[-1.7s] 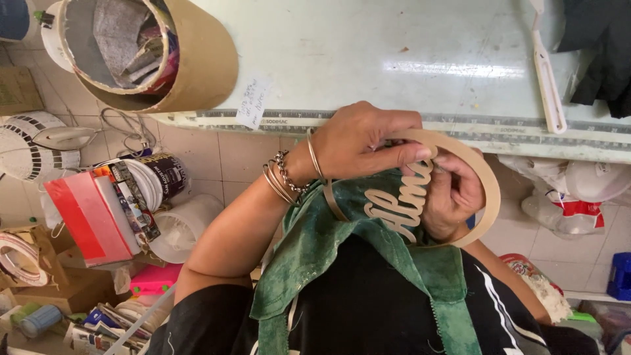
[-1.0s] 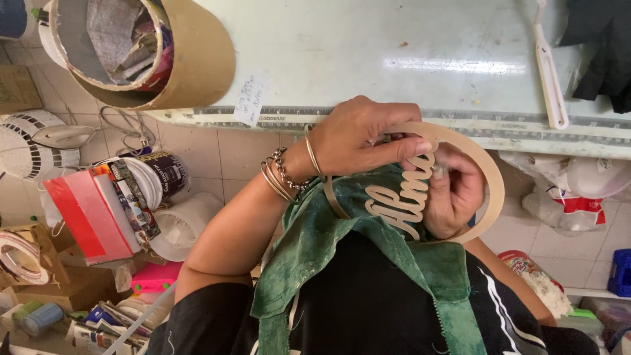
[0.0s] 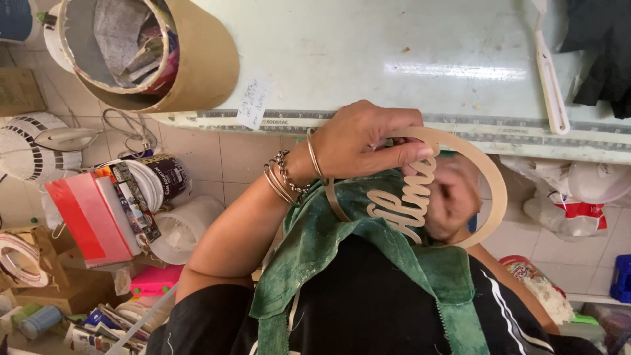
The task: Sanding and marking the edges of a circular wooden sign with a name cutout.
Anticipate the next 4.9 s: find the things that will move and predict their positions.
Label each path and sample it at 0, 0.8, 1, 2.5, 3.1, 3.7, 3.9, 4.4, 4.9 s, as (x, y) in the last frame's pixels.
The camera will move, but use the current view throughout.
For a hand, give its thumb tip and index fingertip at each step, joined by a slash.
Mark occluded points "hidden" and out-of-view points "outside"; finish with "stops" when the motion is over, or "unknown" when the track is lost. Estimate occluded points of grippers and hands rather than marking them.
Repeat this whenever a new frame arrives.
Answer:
round wooden "Alma" sign: (415, 193) (410, 193) (406, 194) (461, 85) (455, 60) (455, 62) (457, 62) (458, 57) (460, 55)
small folded piece of sandpaper: hidden hidden hidden hidden (389, 140) (387, 137) (386, 133) (388, 141) (417, 131)
left hand: (424, 152)/(423, 153) (417, 154)/(430, 145) (415, 157)/(431, 145) (372, 119)/(372, 131) (368, 114)/(366, 130) (375, 112)/(370, 125) stops
right hand: (428, 172)/(427, 172) (440, 152)/(446, 155) (449, 146)/(451, 152) (520, 159)/(504, 162) (402, 137)/(408, 140) (399, 130)/(398, 135) (400, 124)/(397, 130) (401, 140)/(398, 142) (424, 131)/(425, 131)

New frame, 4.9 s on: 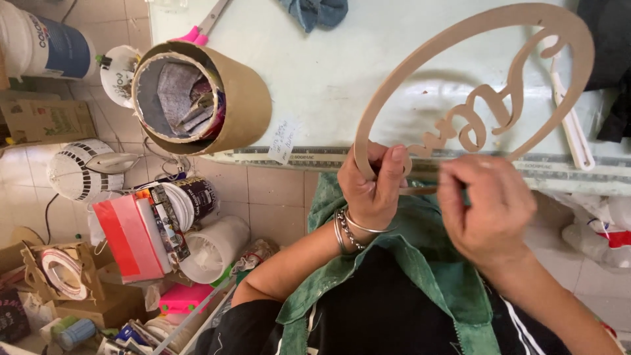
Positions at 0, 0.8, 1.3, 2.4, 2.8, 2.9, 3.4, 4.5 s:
round wooden "Alma" sign: (473, 105) (477, 109) (485, 115) (488, 104) (448, 111) stops
small folded piece of sandpaper: (437, 170) (420, 163) (421, 162) (449, 161) (440, 158) (449, 163) (443, 159) (451, 162)
left hand: (394, 153)/(391, 166) (411, 150)/(404, 151) (413, 150)/(407, 155) (426, 163)/(423, 156) (424, 177)/(420, 155) (424, 172)/(422, 157) stops
right hand: (443, 170)/(444, 169) (425, 159)/(436, 167) (429, 161)/(437, 174) (459, 158)/(460, 159) (454, 161)/(451, 157) (465, 162)/(467, 158) (461, 168)/(454, 163) (464, 167)/(457, 167)

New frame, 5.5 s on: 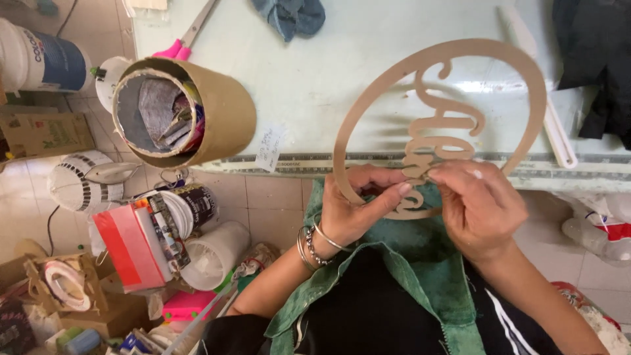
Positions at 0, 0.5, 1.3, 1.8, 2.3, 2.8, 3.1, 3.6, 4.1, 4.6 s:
round wooden "Alma" sign: (439, 131) (434, 140) (424, 213) (430, 217) (436, 208) (432, 207) (430, 209) (430, 217) (425, 219) (409, 207)
small folded piece of sandpaper: (428, 175) (485, 204) (520, 255) (487, 243) (435, 241) (435, 239) (427, 245) (431, 256) (432, 253) (565, 233)
left hand: (406, 188)/(406, 182) (396, 196)/(397, 185) (386, 220)/(347, 187) (386, 241)/(354, 221) (344, 201)/(393, 210) (406, 240)/(410, 234) (407, 243)/(400, 238) (406, 251)/(398, 246) (403, 254)/(395, 254) (397, 242)/(390, 240)
right hand: (438, 179)/(436, 175) (516, 209)/(502, 200) (532, 249)/(531, 240) (504, 216)/(501, 209) (439, 232)/(436, 235) (442, 234)/(442, 229) (434, 242)/(421, 220) (434, 253)/(436, 243) (432, 242)/(425, 233) (565, 238)/(561, 231)

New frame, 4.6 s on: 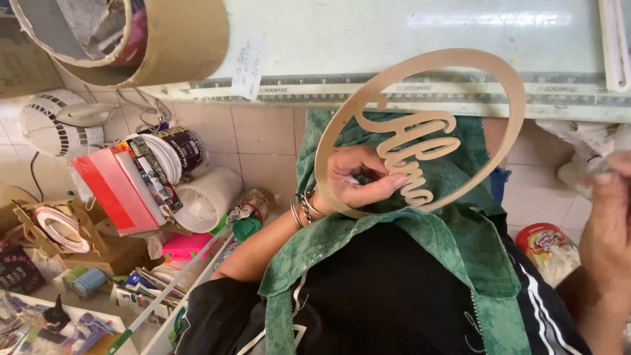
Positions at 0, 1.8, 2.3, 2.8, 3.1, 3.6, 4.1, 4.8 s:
round wooden "Alma" sign: (419, 138) (430, 135) (433, 138) (434, 129) (432, 131) (432, 144) (430, 148) (430, 155)
small folded piece of sandpaper: (595, 170) (446, 165) (448, 181) (445, 158) (467, 150) (432, 164) (435, 165) (474, 160)
left hand: (402, 180)/(394, 177) (412, 173)/(410, 160) (400, 185)/(383, 169) (426, 181)/(413, 167) (420, 176)/(417, 158) (404, 169)/(392, 174) (394, 175)/(387, 175) (406, 186)/(387, 187)
right hand: (593, 175)/(590, 167) (447, 167)/(453, 190) (447, 186)/(449, 204) (459, 162)/(463, 184) (477, 153)/(482, 158) (445, 164)/(458, 176) (459, 167)/(472, 179) (498, 152)/(480, 159)

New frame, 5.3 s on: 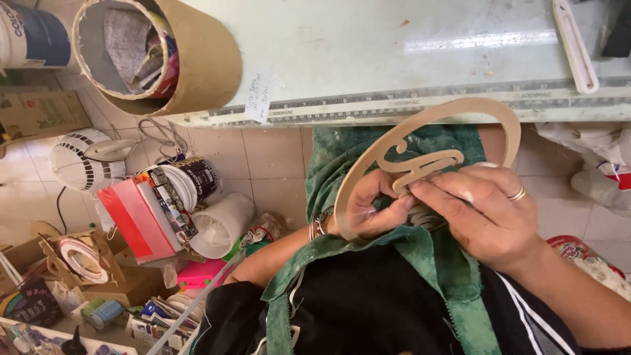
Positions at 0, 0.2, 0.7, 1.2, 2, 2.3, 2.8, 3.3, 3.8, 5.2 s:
round wooden "Alma" sign: (426, 170) (425, 171) (424, 172) (426, 173) (414, 174) (411, 172) (420, 174) (419, 176) (414, 166) (422, 175)
small folded piece of sandpaper: (412, 184) (441, 177) (404, 188) (413, 188) (458, 185) (449, 175) (423, 180) (451, 178) (447, 159) (456, 163)
left hand: (409, 200)/(399, 199) (410, 202)/(397, 200) (406, 205)/(396, 203) (407, 204)/(394, 201) (393, 201)/(380, 201) (392, 199)/(380, 193) (418, 198)/(421, 187) (416, 204)/(423, 193) (414, 192)/(421, 165) (410, 178)/(441, 152)
right hand: (435, 193)/(421, 184) (462, 185)/(441, 180) (420, 199)/(408, 192) (436, 192)/(426, 184) (476, 186)/(460, 184) (468, 179)/(462, 172) (471, 166)/(434, 175) (484, 173)/(459, 176) (456, 164)/(454, 162) (462, 161)/(467, 166)

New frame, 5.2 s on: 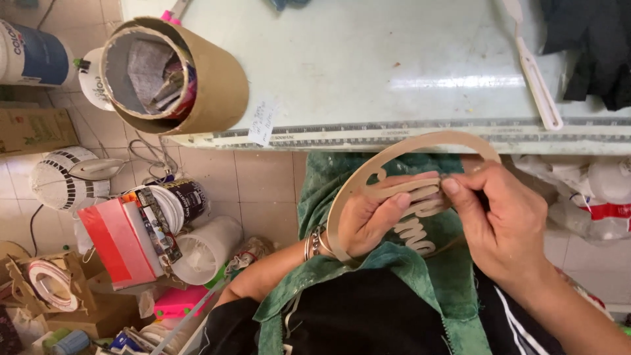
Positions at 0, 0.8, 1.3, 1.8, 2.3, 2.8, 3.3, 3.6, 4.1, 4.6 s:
round wooden "Alma" sign: (414, 195) (418, 196) (405, 190) (409, 203) (411, 208) (405, 206) (406, 202) (400, 196) (399, 178) (365, 128)
small folded piece of sandpaper: (444, 184) (501, 156) (487, 159) (409, 149) (408, 154) (407, 158) (407, 161) (466, 156) (471, 150) (439, 106)
left hand: (404, 198)/(430, 175) (405, 200)/(439, 181) (351, 148)/(371, 142) (370, 162)/(385, 177) (374, 174)/(388, 185) (373, 173)/(384, 182) (368, 169)/(381, 181) (357, 170)/(370, 184) (336, 151)/(354, 165) (367, 60)/(345, 78)
right hand: (449, 182)/(454, 187) (502, 157)/(508, 159) (489, 163)/(512, 159) (407, 152)/(423, 158) (434, 156)/(439, 154) (403, 154)/(420, 164) (408, 157)/(425, 159) (451, 154)/(475, 163) (461, 159)/(474, 157) (437, 109)/(454, 115)

